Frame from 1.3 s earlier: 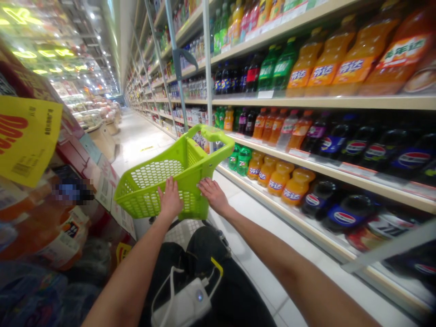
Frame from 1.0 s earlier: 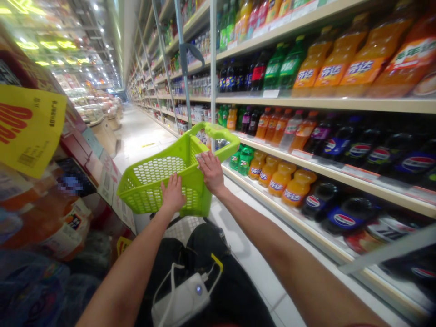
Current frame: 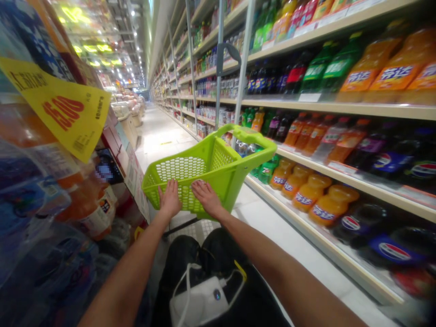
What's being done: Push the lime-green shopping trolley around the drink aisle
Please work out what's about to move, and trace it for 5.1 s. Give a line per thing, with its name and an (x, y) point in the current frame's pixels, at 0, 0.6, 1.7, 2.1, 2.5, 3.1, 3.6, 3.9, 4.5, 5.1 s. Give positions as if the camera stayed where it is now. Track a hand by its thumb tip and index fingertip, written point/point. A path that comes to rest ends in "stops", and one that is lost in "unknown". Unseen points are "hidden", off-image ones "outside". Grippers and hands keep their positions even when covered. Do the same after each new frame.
lime-green shopping trolley: (206, 175) (207, 177) (209, 178) (210, 177) (208, 178) (208, 176) (207, 175) (205, 174) (201, 176) (199, 180)
small white wipe: hidden hidden (159, 192) (166, 191) (172, 191) hidden hidden hidden (204, 170) (248, 151)
left hand: (179, 200)/(177, 181) (164, 203)/(163, 185) (150, 203)/(154, 187) (147, 205)/(152, 189) (152, 199)/(156, 188) (163, 199)/(165, 186) (177, 198)/(180, 183) (180, 194)/(182, 181) (191, 197)/(192, 178) (178, 198)/(178, 181)
right hand: (198, 196)/(191, 190) (187, 196)/(179, 191) (162, 205)/(154, 200) (166, 213)/(163, 208) (173, 202)/(167, 196) (189, 202)/(182, 196) (200, 197)/(193, 190) (207, 201)/(200, 194) (210, 183)/(201, 175) (245, 164)/(238, 158)

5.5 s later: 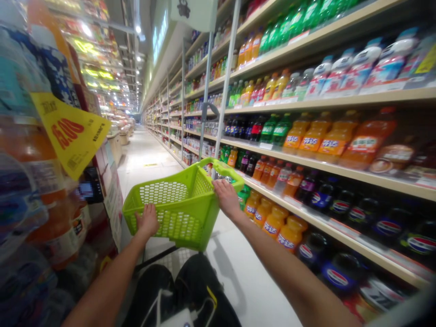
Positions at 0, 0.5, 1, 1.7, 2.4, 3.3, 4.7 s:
lime-green shopping trolley: (181, 205) (184, 206) (185, 207) (189, 205) (190, 198) stops
small white wipe: (217, 183) (202, 199) (208, 186) (211, 192) (174, 208) (177, 208) (178, 215)
left hand: (156, 221)/(156, 204) (162, 227)/(159, 207) (153, 228)/(151, 208) (159, 228)/(159, 208) (152, 235)/(151, 214) (156, 234)/(158, 215) (160, 233)/(162, 216)
right hand: (218, 192)/(212, 183) (206, 200)/(200, 194) (210, 192)/(205, 185) (210, 195)/(208, 192) (178, 211)/(172, 205) (178, 213)/(172, 205) (182, 221)/(173, 215)

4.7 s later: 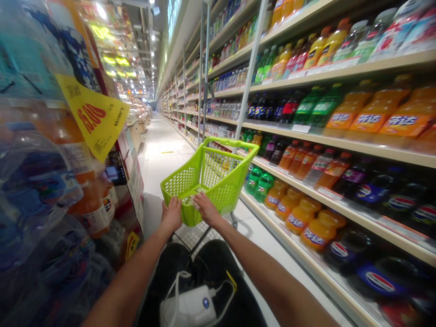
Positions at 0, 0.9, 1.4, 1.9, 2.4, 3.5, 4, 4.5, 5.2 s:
lime-green shopping trolley: (207, 182) (204, 178) (201, 178) (198, 179) (199, 179) (202, 177) stops
small white wipe: (196, 200) (215, 197) (212, 200) (205, 191) (196, 199) hidden (201, 200) (203, 199) (217, 196)
left hand: (179, 215)/(180, 200) (188, 216)/(191, 198) (185, 212)/(187, 195) (179, 211)/(180, 195) (178, 215)/(181, 197) (183, 214)/(187, 198) (184, 214)/(187, 198) unknown
right hand: (199, 206)/(191, 199) (216, 201)/(210, 196) (213, 202)/(211, 199) (207, 197)/(203, 189) (198, 201)/(192, 195) (194, 202)/(188, 195) (204, 201)/(200, 195) (205, 202)/(200, 196) (217, 199)/(214, 193)

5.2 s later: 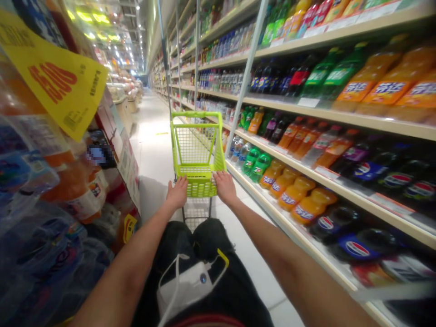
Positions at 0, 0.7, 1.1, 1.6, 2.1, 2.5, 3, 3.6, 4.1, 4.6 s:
small white wipe: (214, 177) (212, 174) (213, 175) (213, 178) (213, 181) (205, 181) (195, 181) (179, 184) (191, 180) (200, 181)
left hand: (182, 192)/(189, 180) (181, 190)/(185, 177) (180, 191)/(186, 178) (180, 192)/(185, 179) (184, 195)/(192, 181) (195, 205)/(203, 194) (182, 198)/(186, 183) (169, 203)/(172, 187) (176, 201)/(180, 185) (189, 200)/(195, 186)
right hand: (214, 180)/(210, 174) (214, 178)/(210, 171) (215, 180)/(210, 172) (197, 187)/(189, 180) (220, 187)/(214, 177) (218, 198)/(211, 190) (199, 191)/(193, 183) (182, 192)/(176, 185) (195, 191)/(188, 183) (206, 196)/(199, 189)

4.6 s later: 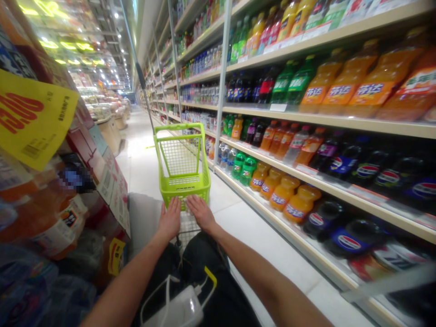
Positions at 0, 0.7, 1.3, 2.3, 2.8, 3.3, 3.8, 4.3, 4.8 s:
lime-green shopping trolley: (183, 168) (183, 167) (184, 167) (182, 165) (179, 159) (182, 157) (182, 165) stops
small white wipe: (185, 194) (197, 194) (209, 192) (200, 191) (195, 182) (194, 181) (187, 188) (177, 185) (186, 185)
left hand: (175, 216)/(181, 201) (185, 214)/(192, 199) (191, 214)/(198, 200) (170, 208)/(176, 193) (169, 201)/(172, 187) (170, 200)/(173, 185) (169, 207)/(172, 190) (172, 204)/(174, 189) (173, 203)/(174, 188)
right hand: (193, 209)/(186, 203) (205, 204)/(197, 195) (213, 201)/(207, 191) (202, 197)/(195, 186) (196, 187)/(193, 181) (194, 184)/(191, 180) (194, 190)/(187, 185) (186, 188)/(179, 179) (191, 193)/(183, 184)

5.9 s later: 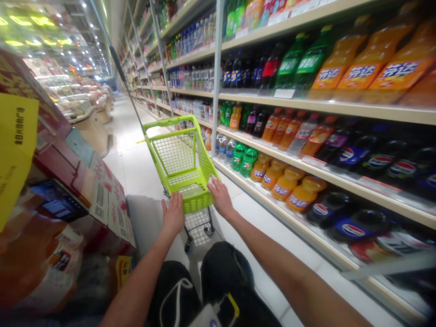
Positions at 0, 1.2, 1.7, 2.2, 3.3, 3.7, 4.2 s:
small white wipe: (211, 184) (196, 192) (201, 193) (182, 201) (192, 201) (188, 201) (194, 196)
left hand: (178, 213)/(181, 195) (182, 218)/(180, 199) (202, 201)/(202, 191) (180, 205)/(185, 197) (189, 206)/(195, 200) (183, 206)/(190, 201) (189, 200)/(196, 194)
right hand: (210, 193)/(205, 187) (201, 198)/(195, 187) (203, 195)/(203, 184) (207, 201)/(202, 190) (213, 193)/(209, 187) (195, 200)/(193, 197) (213, 198)/(209, 200)

